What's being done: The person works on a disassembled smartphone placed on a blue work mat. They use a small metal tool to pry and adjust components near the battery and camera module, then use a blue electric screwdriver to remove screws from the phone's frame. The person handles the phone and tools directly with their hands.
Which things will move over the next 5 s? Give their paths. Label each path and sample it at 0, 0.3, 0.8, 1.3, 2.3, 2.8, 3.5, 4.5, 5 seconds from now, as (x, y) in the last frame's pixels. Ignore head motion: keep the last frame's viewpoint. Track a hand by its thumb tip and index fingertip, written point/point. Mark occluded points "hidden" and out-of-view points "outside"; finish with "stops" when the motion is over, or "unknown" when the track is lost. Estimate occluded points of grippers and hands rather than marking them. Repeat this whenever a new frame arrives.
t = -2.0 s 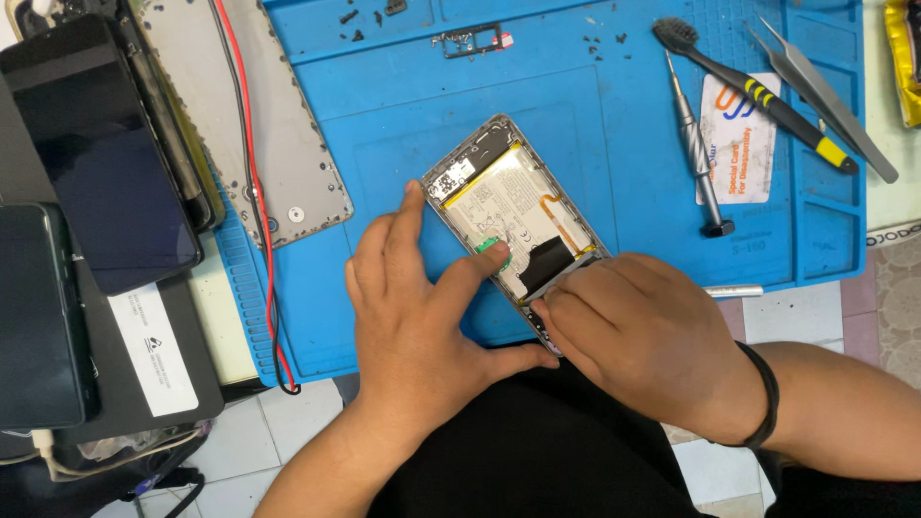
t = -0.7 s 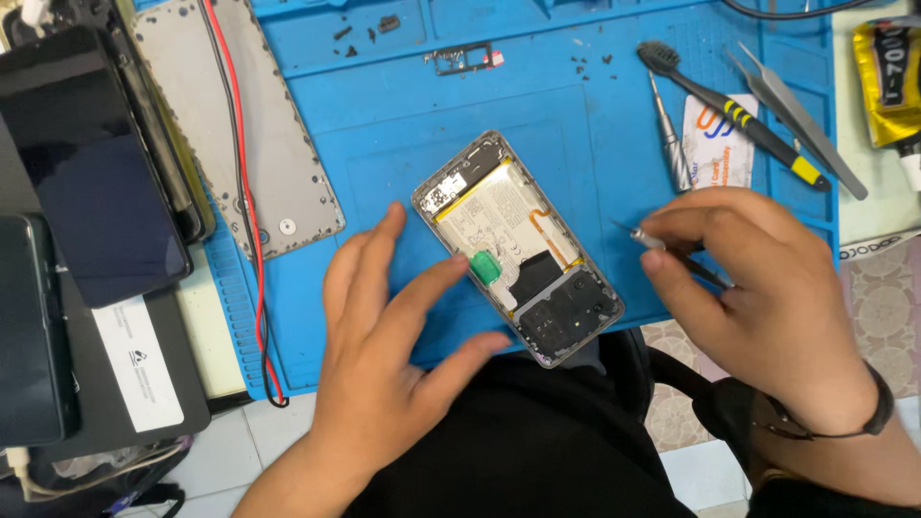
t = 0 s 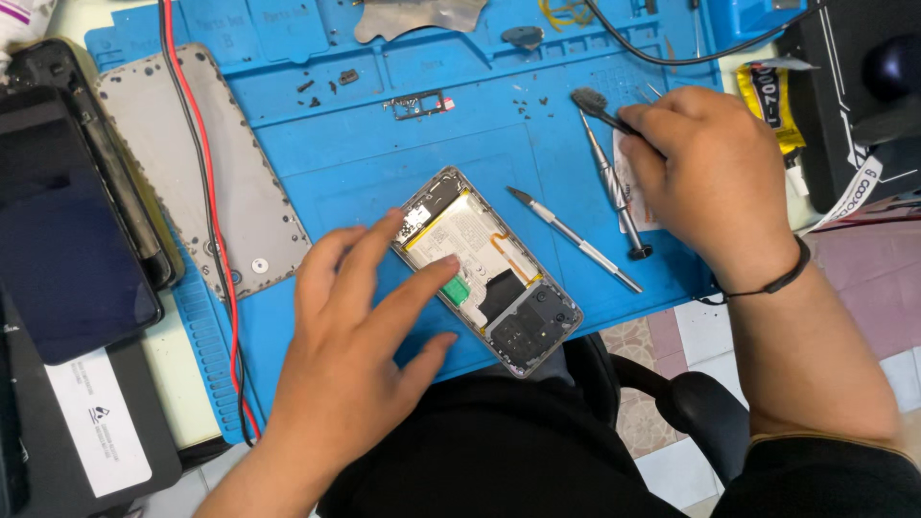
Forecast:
opened smartphone with exposed battery: (486, 272) (487, 279) (458, 289) (449, 289) (459, 275) stops
black and yellow toothbrush: (655, 148) (690, 137) (684, 323) (626, 381) (548, 387) (559, 351) (458, 423) (489, 303) (450, 353)
left hand: (450, 348)/(452, 265) (472, 324)/(546, 182) (479, 349)/(480, 188) (467, 352)/(437, 199) (406, 365)/(343, 248) (326, 372)/(293, 291) (300, 386)/(301, 287) (283, 406)/(277, 296) (287, 406)/(275, 303)
right hand: (624, 139)/(627, 119) (675, 131)/(668, 124) (644, 329)/(639, 304) (598, 390)/(578, 366) (517, 389)/(499, 361) (537, 347)/(520, 318) (450, 419)/(419, 401) (475, 301)/(451, 274) (444, 355)/(402, 334)

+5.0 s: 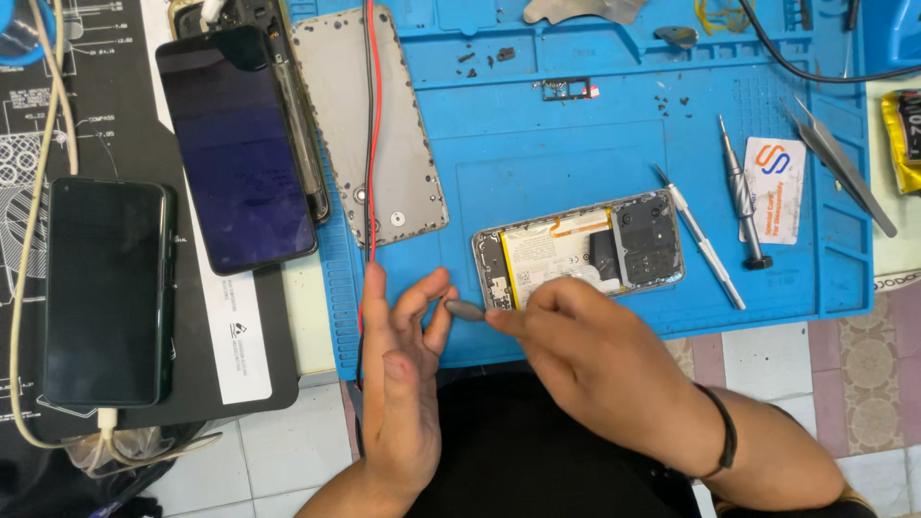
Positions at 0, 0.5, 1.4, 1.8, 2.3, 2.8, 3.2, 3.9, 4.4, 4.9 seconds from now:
black and yellow toothbrush: (544, 335) (607, 250) (667, 245) (708, 219) (739, 241) (747, 259) (750, 253) (748, 283) (737, 305) outside
left hand: (388, 357)/(373, 263) (484, 370)/(439, 285) (522, 346)/(473, 268) (532, 346)/(471, 263) (524, 353)/(449, 260) (516, 359)/(445, 260) (509, 360)/(437, 264) (504, 362)/(431, 266) stops
right hand: (525, 339)/(491, 311) (580, 262)/(559, 237) (632, 253)/(611, 227) (652, 224)/(642, 206) (690, 254)/(680, 224) (705, 273)/(687, 246) (700, 268)/(681, 239) (707, 315)/(684, 297) (695, 342)/(671, 321) (915, 220)/(903, 181)

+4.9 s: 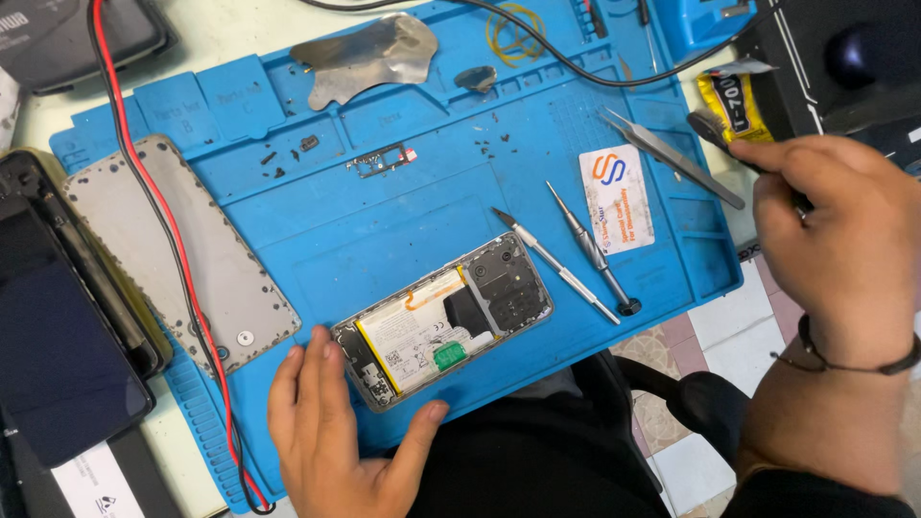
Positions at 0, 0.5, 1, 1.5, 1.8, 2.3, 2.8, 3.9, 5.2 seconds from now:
black and yellow toothbrush: (770, 174) (725, 176) stops
blue electric screwdriver: hidden hidden hidden hidden hidden hidden hidden (573, 77) (708, 353)
left hand: (432, 407)/(325, 344) (433, 407)/(326, 345) (433, 410)/(326, 346) (436, 411)/(326, 346) (437, 411)/(327, 348) (435, 410)/(329, 344) (441, 406)/(341, 344) (452, 383)/(355, 326) (443, 392)/(336, 335)
right hand: (768, 175)/(746, 142) (617, 252)/(623, 224) (606, 247)/(608, 216) (598, 254)/(607, 222) (598, 255)/(607, 219) (594, 254)/(605, 220) (731, 173)/(733, 165) outside (690, 382)/(704, 328)

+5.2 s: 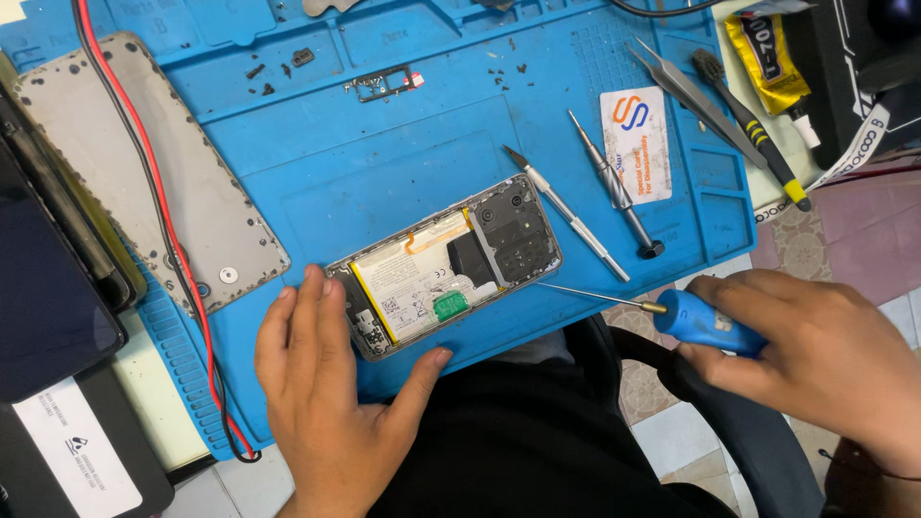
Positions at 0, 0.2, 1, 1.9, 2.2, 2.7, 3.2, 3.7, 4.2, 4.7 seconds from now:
opened smartphone with exposed battery: (443, 268) (443, 268) (436, 267) (434, 268) (434, 268) (434, 268) (434, 255) (418, 266) stops
silver craft knife: (567, 214) (567, 214) (567, 214) (642, 128) (664, 93) (672, 118) stops
blue electric screwdriver: (705, 322) (698, 279) (612, 275) (640, 182) (679, 156) (698, 158) (706, 268) (665, 259) stops
small silver screwdriver with black cap: (613, 186) (613, 186) (613, 186) (613, 143) (657, 118) stops
left hand: (437, 350)/(328, 285) (439, 353)/(325, 281) (438, 326)/(340, 279) (442, 325)/(354, 280) (445, 326)/(362, 283) (454, 337)/(383, 300) (502, 313)/(473, 156) (505, 317)/(470, 177) (540, 304)/(464, 179) (539, 294)/(459, 183)
right hand: (685, 350)/(703, 298) (695, 306)/(698, 249) (579, 283)/(603, 248) (624, 212)/(650, 167) (649, 167)/(689, 138) (650, 197)/(681, 123) (697, 307)/(676, 236) (670, 297)/(637, 229) (668, 301)/(650, 239) (670, 300)/(652, 237)

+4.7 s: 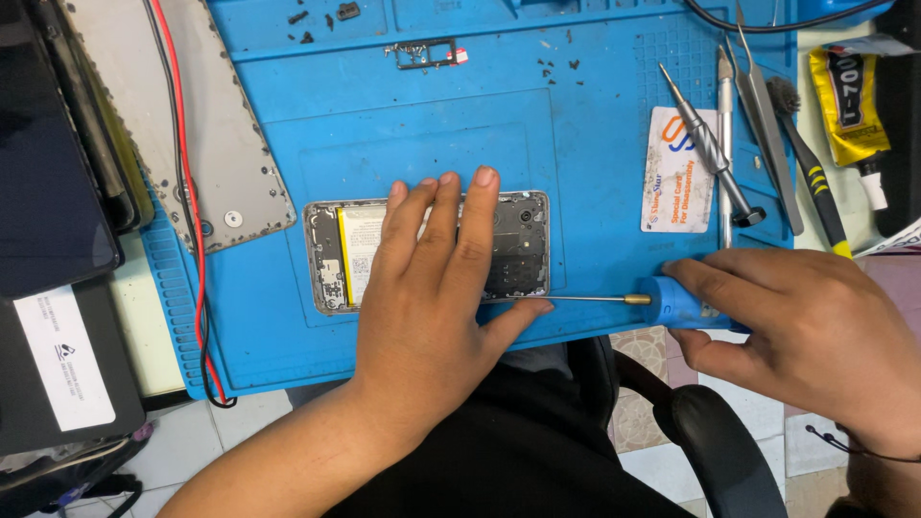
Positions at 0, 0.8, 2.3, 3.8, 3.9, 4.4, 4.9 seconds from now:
blue electric screwdriver: (684, 302) (685, 303) (685, 303) (709, 318) (694, 334) (671, 375) (671, 394)
left hand: (545, 305)/(484, 175) (550, 312)/(496, 178) (554, 312)/(491, 179) (540, 337)/(528, 286) (530, 347)/(527, 321) (482, 438)/(494, 409) (486, 454)/(482, 437)
right hand: (683, 340)/(678, 271) (679, 340)/(679, 274) (680, 344)/(673, 275) (697, 357)/(692, 282) (692, 374)/(681, 295) (679, 406)/(647, 343) (672, 413)/(650, 356)

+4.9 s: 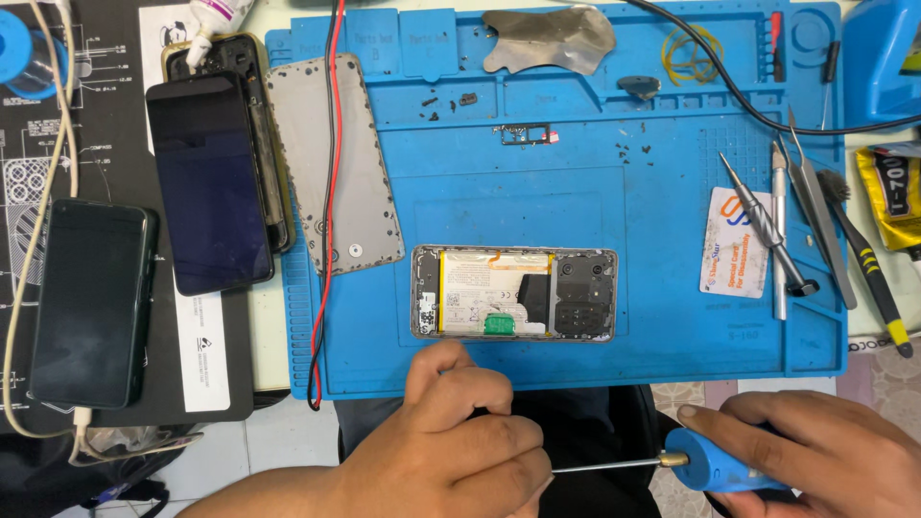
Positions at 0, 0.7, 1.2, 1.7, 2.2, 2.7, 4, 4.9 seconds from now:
blue electric screwdriver: (715, 460) (718, 477) (699, 458) (692, 463) (680, 435) (672, 414) (722, 378) (674, 426)
left hand: (537, 488)/(536, 470) (544, 506)/(536, 492) (554, 486)/(541, 466) (509, 473)/(503, 465) (505, 467)/(515, 421) (489, 430)/(487, 390) (456, 393)/(454, 368) (486, 468)/(490, 435)
right hand: (716, 481)/(694, 418) (724, 500)/(699, 431) (702, 492)/(676, 421) (704, 507)/(675, 430) (689, 471)/(658, 400) (680, 451)/(650, 377) (715, 419)/(707, 334) (687, 466)/(654, 391)

